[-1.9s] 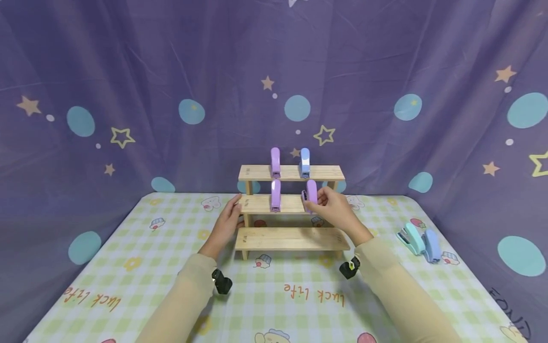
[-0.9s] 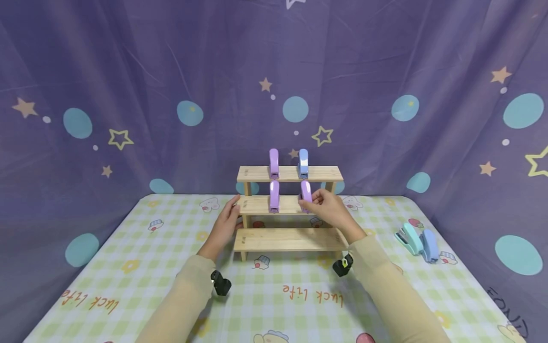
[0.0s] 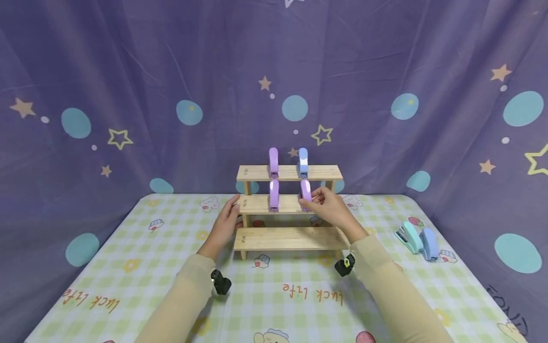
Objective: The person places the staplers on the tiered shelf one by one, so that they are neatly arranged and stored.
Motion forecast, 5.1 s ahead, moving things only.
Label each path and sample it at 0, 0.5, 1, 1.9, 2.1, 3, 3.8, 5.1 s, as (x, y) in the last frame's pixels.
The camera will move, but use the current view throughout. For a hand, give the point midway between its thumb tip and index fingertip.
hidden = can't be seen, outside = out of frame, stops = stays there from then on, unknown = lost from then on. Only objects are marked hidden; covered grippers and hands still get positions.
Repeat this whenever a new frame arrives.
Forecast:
mint green stapler: (410, 236) (410, 236) (410, 236) (410, 236) (410, 236) (402, 239) (399, 241) (366, 229)
right hand: (300, 200) (308, 203) (338, 207) (403, 224) (405, 227) (400, 239) (395, 245) (361, 234)

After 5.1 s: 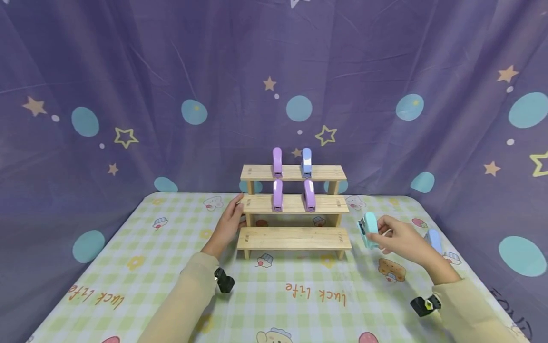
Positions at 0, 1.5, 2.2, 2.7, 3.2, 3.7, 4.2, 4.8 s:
mint green stapler: (370, 230) (285, 231) (277, 231) stops
right hand: (364, 234) (280, 237) (271, 236) (271, 234) (271, 234) (271, 233) (273, 233) (278, 233)

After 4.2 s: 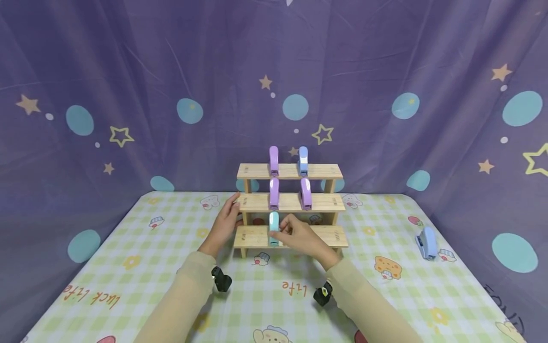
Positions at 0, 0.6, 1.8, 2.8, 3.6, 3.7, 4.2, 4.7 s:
right hand: (269, 232) (275, 232) (352, 228) (424, 231) (424, 240) (424, 240) (423, 241) (416, 240)

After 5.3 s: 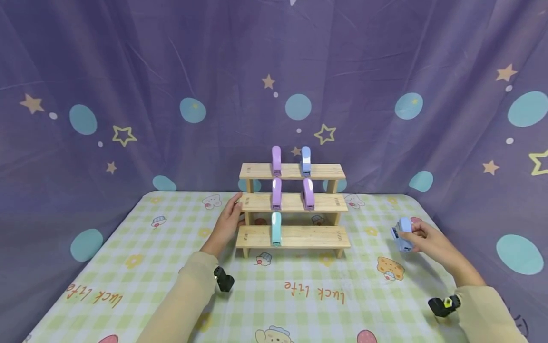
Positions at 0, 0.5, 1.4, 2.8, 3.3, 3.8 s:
light blue stapler: (403, 234) (381, 230) (337, 230) (311, 230) stops
right hand: (397, 234) (376, 228) (332, 230) (305, 230) stops

